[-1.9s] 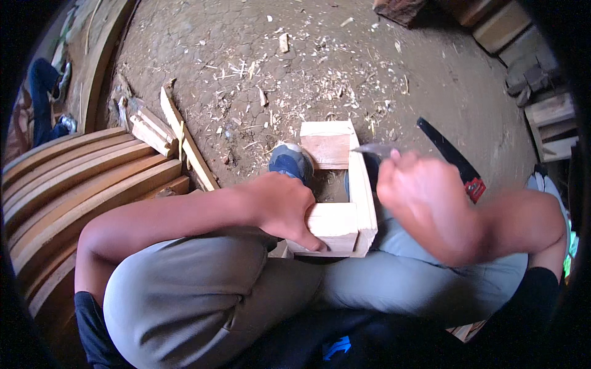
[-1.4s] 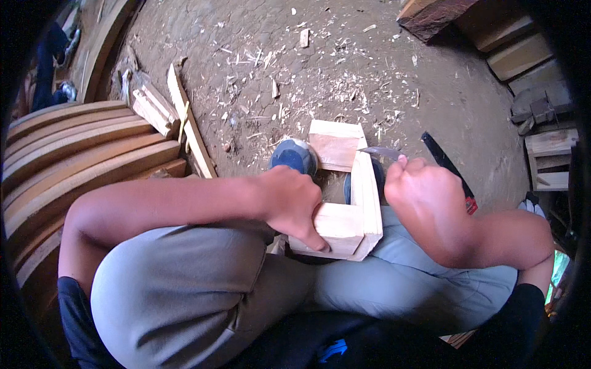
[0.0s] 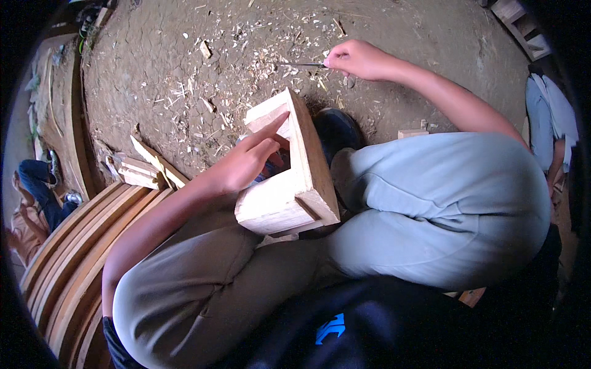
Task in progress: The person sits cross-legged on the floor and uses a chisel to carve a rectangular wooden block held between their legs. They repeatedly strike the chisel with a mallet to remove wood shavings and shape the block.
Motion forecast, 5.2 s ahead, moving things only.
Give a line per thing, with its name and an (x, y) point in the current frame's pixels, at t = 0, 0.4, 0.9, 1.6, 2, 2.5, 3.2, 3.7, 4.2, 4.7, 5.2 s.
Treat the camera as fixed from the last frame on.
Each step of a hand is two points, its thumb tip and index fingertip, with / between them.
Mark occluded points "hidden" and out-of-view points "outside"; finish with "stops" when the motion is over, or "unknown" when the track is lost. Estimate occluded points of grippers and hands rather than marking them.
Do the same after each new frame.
U-shaped wooden block assembly: (302, 168) (300, 168) (300, 168) (301, 162) (292, 160) (282, 165) (281, 163) (281, 163) (283, 162) (278, 160) (284, 161)
curved carving knife: (320, 65) (321, 67) (324, 82) (334, 50) (307, 95) (272, 124) (271, 127) (248, 137) (265, 116) (261, 104) (274, 102)
left hand: (274, 144)/(285, 115) (268, 145)/(288, 126) (263, 150)/(290, 133) (276, 169)/(288, 161) (273, 228)/(281, 198) (277, 225)/(277, 201) (278, 224)/(278, 197) (278, 227)/(283, 195) (276, 226)/(283, 193) (278, 222)/(278, 199) (278, 223)/(282, 193)
right hand: (324, 63)/(330, 68) (324, 66)/(326, 68) (330, 80)/(332, 82) (350, 48)/(346, 39) (336, 83)/(318, 66) (293, 111)/(281, 103) (298, 130)/(298, 126) (259, 133)/(267, 128) (287, 115)/(276, 107) (276, 91)/(280, 87) (284, 94)/(288, 92)

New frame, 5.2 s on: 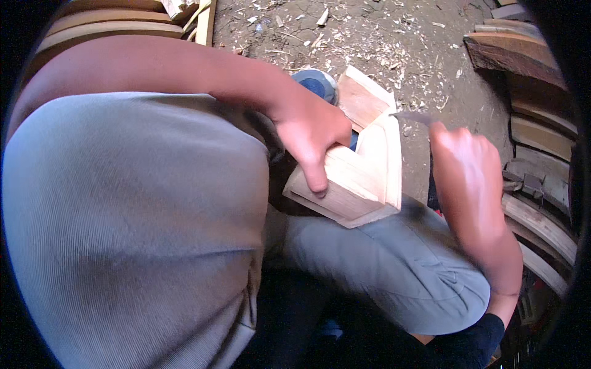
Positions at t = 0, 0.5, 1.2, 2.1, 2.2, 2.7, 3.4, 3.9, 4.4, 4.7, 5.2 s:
U-shaped wooden block assembly: (373, 149) (371, 152) (377, 169) (376, 165) (379, 165) (381, 163) stops
curved carving knife: (427, 120) (445, 98) (462, 127) (434, 115) (433, 109) (449, 97) (443, 108) (440, 115) (436, 126) (420, 113) (434, 119)
left hand: (320, 191)/(323, 158) (331, 192)/(329, 160) (383, 138)/(374, 145) (352, 146)/(390, 134) (357, 152)/(391, 135) (332, 200)/(340, 165) (334, 192)/(333, 163) (326, 190)/(333, 163) (326, 189)/(333, 162) (331, 187)/(335, 161) (324, 189)/(330, 160)
right hand: (442, 131)/(445, 134) (470, 118)/(471, 117) (477, 152)/(474, 148) (453, 126)/(450, 127) (450, 124)/(447, 126) (458, 110)/(463, 109) (429, 143)/(422, 139) (448, 133)/(448, 129) (450, 137)/(450, 136) (433, 137)/(429, 138) (449, 134)/(448, 133)

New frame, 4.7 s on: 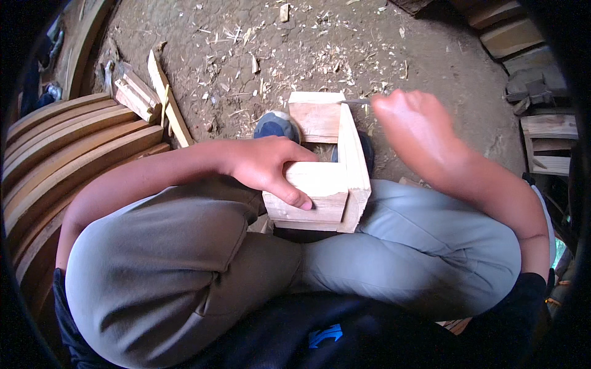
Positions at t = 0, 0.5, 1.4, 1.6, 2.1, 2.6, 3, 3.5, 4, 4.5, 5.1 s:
U-shaped wooden block assembly: (350, 162) (348, 165) (349, 167) (346, 168) (343, 168) (340, 163) (341, 168) (342, 169) (337, 169) (344, 168) (348, 165)
curved carving knife: (367, 101) (384, 98) (385, 114) (391, 120) (386, 99) (380, 106) (366, 110) (379, 118) (377, 99) (371, 112) (380, 105)
left hand: (304, 212)/(309, 186) (302, 215)/(305, 187) (296, 216)/(306, 188) (291, 214)/(304, 188) (292, 218)/(308, 188) (291, 212)/(309, 183) (288, 219)/(306, 189) (289, 215)/(302, 189) (281, 215)/(297, 187) (286, 216)/(303, 186) (296, 216)/(307, 187)
right hand: (391, 116)/(390, 119) (406, 103)/(406, 102) (397, 117)/(404, 117) (402, 123)/(409, 123) (393, 108)/(397, 105) (388, 111)/(392, 108) (374, 115)/(378, 112) (387, 123)/(391, 122) (384, 105)/(388, 104) (382, 115)/(385, 112) (389, 111)/(395, 110)

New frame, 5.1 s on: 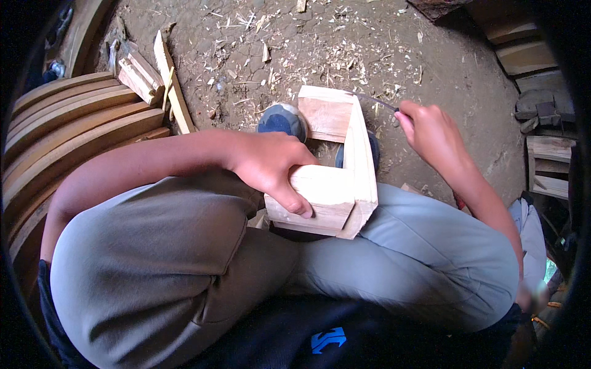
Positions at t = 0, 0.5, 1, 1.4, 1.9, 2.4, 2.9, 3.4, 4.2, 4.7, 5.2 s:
U-shaped wooden block assembly: (356, 166) (354, 166) (358, 163) (352, 163) (347, 160) stops
curved carving knife: (392, 108) (406, 105) (402, 92) (410, 110) (408, 103) (406, 85) (412, 96) (401, 92) (385, 87) (361, 85) (383, 78)
left hand: (298, 214)/(310, 185) (302, 216)/(311, 187) (303, 215)/(318, 185) (308, 219)/(322, 188) (315, 217)/(324, 188) stops
right hand: (402, 115)/(407, 115) (411, 107)/(418, 105) (408, 100)/(413, 97) (419, 113)/(426, 112) (416, 104)/(423, 102) (414, 91)/(424, 92) (423, 98)/(432, 98) (413, 96)/(423, 96) (399, 95)/(408, 95) (383, 86)/(384, 91) (396, 76)/(404, 75)

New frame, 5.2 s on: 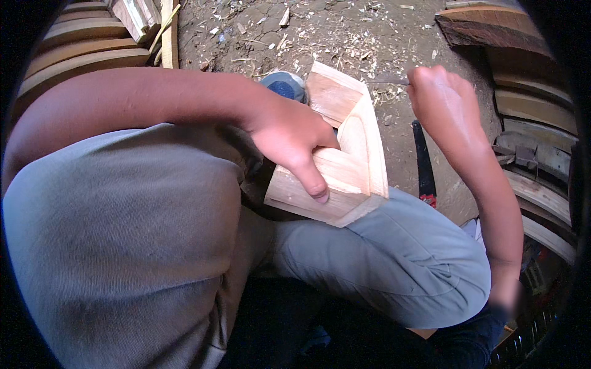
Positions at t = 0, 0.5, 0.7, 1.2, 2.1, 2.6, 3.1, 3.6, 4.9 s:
U-shaped wooden block assembly: (356, 149) (358, 153) (362, 155) (353, 157) (342, 150) (339, 149) (342, 151) (346, 152) (341, 144)
curved carving knife: (404, 82) (424, 70) (410, 79) (400, 104) (378, 101) (394, 96) (388, 107) (387, 110) (383, 105)
left hand: (321, 203)/(318, 168) (311, 201)/(319, 167) (309, 198)/(320, 166) (295, 193)/(312, 162) (287, 187)/(306, 157) (283, 185)/(304, 155) (287, 188)/(307, 158) (290, 190)/(308, 158) (292, 179)/(323, 149)
right hand: (417, 85)/(424, 87) (425, 69)/(431, 71) (419, 88)/(420, 89) (405, 114)/(408, 110) (382, 113)/(378, 107) (399, 108)/(393, 103) (391, 114)/(393, 117) (391, 121)/(394, 121) (385, 115)/(390, 113)

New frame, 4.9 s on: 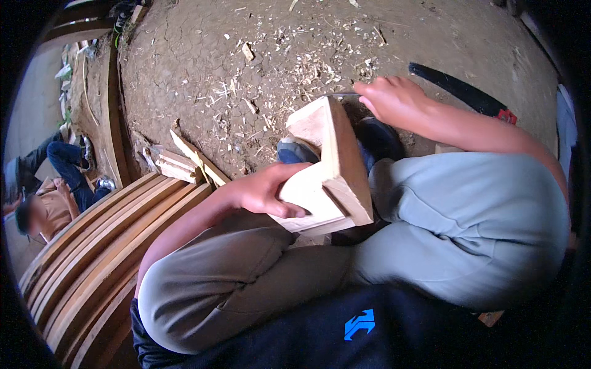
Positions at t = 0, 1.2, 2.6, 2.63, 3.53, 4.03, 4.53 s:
U-shaped wooden block assembly: (331, 164) (319, 165) (340, 165) stops
curved carving knife: (355, 95) (351, 95) (362, 81) (366, 76) (358, 67) (373, 77) (371, 85)
left hand: (303, 217)/(325, 177) (285, 211)/(307, 165) (306, 223)/(328, 186) (306, 223)/(328, 185) (308, 222)/(329, 182) (309, 222)/(328, 184) (308, 222)/(325, 187)
right hand: (364, 100)/(367, 94) (359, 100)/(360, 93) (370, 81)/(372, 73) (371, 79)/(374, 70) (371, 73)/(380, 64) (384, 78)/(390, 73) (382, 88)/(385, 82)

